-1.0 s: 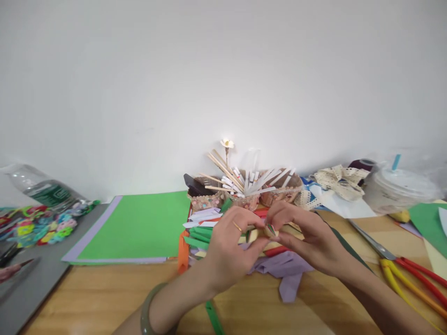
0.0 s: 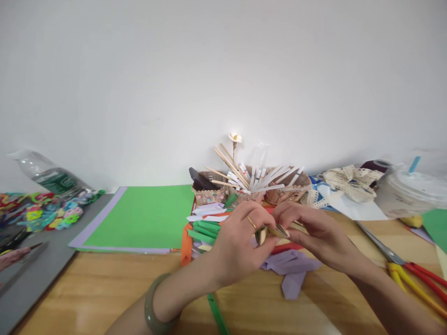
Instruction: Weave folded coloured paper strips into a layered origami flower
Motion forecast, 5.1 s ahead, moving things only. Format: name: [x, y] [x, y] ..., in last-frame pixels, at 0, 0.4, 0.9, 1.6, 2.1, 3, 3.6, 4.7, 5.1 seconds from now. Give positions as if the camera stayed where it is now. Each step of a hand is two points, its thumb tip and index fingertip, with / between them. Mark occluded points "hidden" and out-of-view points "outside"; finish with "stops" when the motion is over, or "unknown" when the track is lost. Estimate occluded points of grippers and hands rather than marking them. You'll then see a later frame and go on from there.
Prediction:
yellow and lilac origami flower: [274, 234] [268, 231] [271, 241] [270, 243] [268, 238] [272, 236] [265, 215] [268, 207] [267, 211]
left hand: [279, 234]/[275, 234] [279, 235]/[267, 229] [273, 231]/[267, 226] [273, 230]/[263, 225] [264, 222]/[266, 226] [262, 222]/[266, 224] [254, 211]/[261, 207] [265, 211]/[253, 208] [258, 213]/[260, 215]
right hand: [283, 231]/[283, 235] [274, 224]/[278, 229] [272, 228]/[279, 230] [272, 228]/[279, 232] [278, 227]/[276, 231] [280, 224]/[278, 226] [278, 222]/[279, 211] [283, 216]/[281, 223] [281, 219]/[279, 217]

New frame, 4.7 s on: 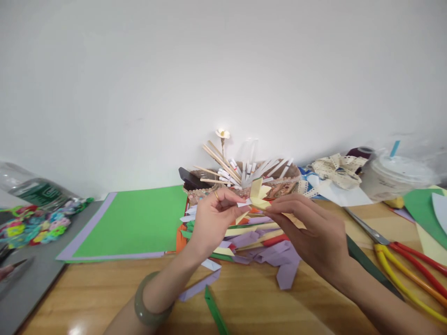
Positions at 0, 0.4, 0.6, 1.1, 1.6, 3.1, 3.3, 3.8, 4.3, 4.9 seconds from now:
yellow and lilac origami flower: [256, 201] [255, 206] [257, 206] [255, 210] [256, 203] [257, 220] [257, 214] [255, 217] [257, 215] [261, 221]
left hand: [253, 206]/[241, 204] [247, 208]/[249, 210] [249, 215]/[256, 218] [248, 213]/[252, 213] [252, 207]/[242, 207] [251, 223]/[246, 218] [248, 219]/[252, 210] [259, 217]/[257, 205] [253, 220]/[266, 211] [259, 224]/[270, 212]
right hand: [271, 208]/[269, 216] [270, 212]/[267, 211] [265, 213]/[258, 206] [268, 212]/[262, 206] [270, 213]/[263, 209] [271, 217]/[259, 209] [272, 220]/[261, 216] [272, 218]/[266, 215] [269, 224]/[261, 219] [270, 228]/[271, 229]

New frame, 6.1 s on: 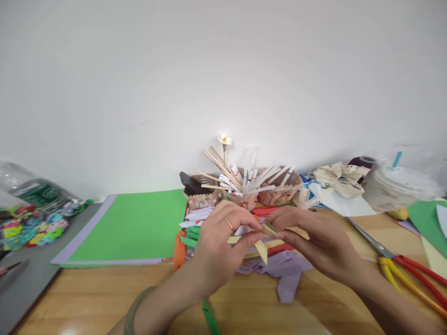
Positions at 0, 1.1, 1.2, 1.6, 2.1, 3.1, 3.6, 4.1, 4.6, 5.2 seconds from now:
yellow and lilac origami flower: [264, 237] [267, 247] [268, 248] [262, 244] [260, 240] [262, 239] [264, 241] [262, 227] [259, 217] [257, 216]
left hand: [264, 232]/[261, 229] [265, 237]/[257, 236] [267, 238]/[258, 235] [259, 234]/[258, 231] [253, 230]/[258, 233] [253, 233]/[256, 238] [253, 232]/[262, 233] [251, 224]/[249, 221] [245, 221]/[254, 231] [240, 219]/[247, 232]
right hand: [276, 231]/[272, 237] [265, 234]/[269, 239] [265, 235]/[268, 239] [266, 233]/[271, 239] [271, 233]/[270, 240] [273, 236]/[270, 247] [275, 236]/[265, 233] [278, 224]/[268, 220] [272, 224]/[267, 215] [274, 224]/[270, 223]

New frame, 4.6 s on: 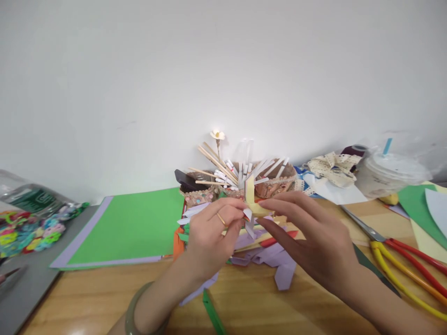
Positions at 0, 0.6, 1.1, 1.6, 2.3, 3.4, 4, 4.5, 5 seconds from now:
yellow and lilac origami flower: [252, 208] [250, 208] [248, 206] [249, 207] [260, 222] [249, 217] [246, 211] [251, 218] [252, 227]
left hand: [239, 214]/[247, 223] [234, 212]/[240, 224] [229, 209]/[236, 221] [230, 210]/[229, 219] [232, 207]/[235, 202] [246, 220]/[250, 209] [246, 215]/[246, 202] [252, 217]/[251, 211] [257, 223]/[249, 216]
right hand: [265, 215]/[260, 206] [267, 215]/[263, 214] [267, 211]/[264, 213] [267, 211]/[266, 217] [267, 210]/[258, 197] [273, 220]/[250, 215] [264, 219]/[246, 209] [259, 214]/[259, 218] [259, 216]/[262, 220]

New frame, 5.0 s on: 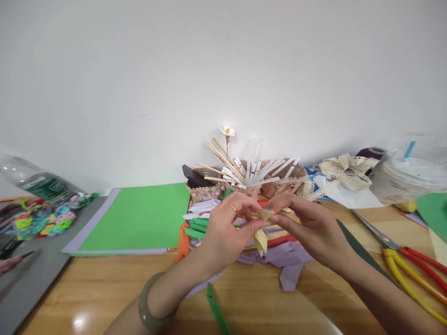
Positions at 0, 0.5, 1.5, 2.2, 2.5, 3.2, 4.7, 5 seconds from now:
yellow and lilac origami flower: [263, 226] [267, 234] [264, 239] [260, 233] [263, 235] [264, 232] [255, 206] [256, 207]
left hand: [267, 222]/[260, 215] [270, 226]/[254, 220] [269, 223]/[256, 219] [260, 216]/[257, 217] [262, 224]/[259, 221] [255, 221]/[259, 221] [247, 201]/[249, 202] [247, 201]/[249, 201]
right hand: [270, 215]/[273, 220] [266, 215]/[268, 222] [271, 222]/[271, 230] [271, 221]/[269, 225] [278, 225]/[272, 227] [274, 221]/[271, 225] [269, 211]/[270, 214] [270, 209]/[274, 212]

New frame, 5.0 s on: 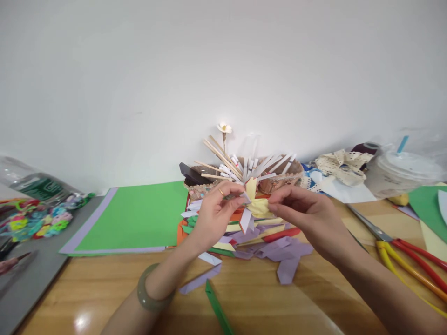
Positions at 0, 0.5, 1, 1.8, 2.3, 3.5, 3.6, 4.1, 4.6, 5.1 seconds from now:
yellow and lilac origami flower: [253, 203] [253, 202] [255, 198] [265, 218] [262, 213] [265, 217] [265, 218] [264, 220] [265, 232] [263, 234]
left hand: [244, 197]/[247, 197] [241, 195]/[242, 196] [240, 192]/[238, 191] [262, 216]/[260, 203] [258, 212]/[266, 206] [261, 215]/[264, 211] [262, 216]/[263, 214] [264, 217]/[263, 215] [264, 224]/[257, 216] [261, 224]/[256, 215]
right hand: [266, 205]/[271, 207] [268, 205]/[274, 208] [292, 190]/[285, 190] [274, 211]/[265, 205] [272, 216]/[264, 212] [268, 217]/[272, 222] [269, 216]/[273, 221] [270, 217]/[273, 220] [264, 216]/[273, 221] [262, 219]/[268, 217]

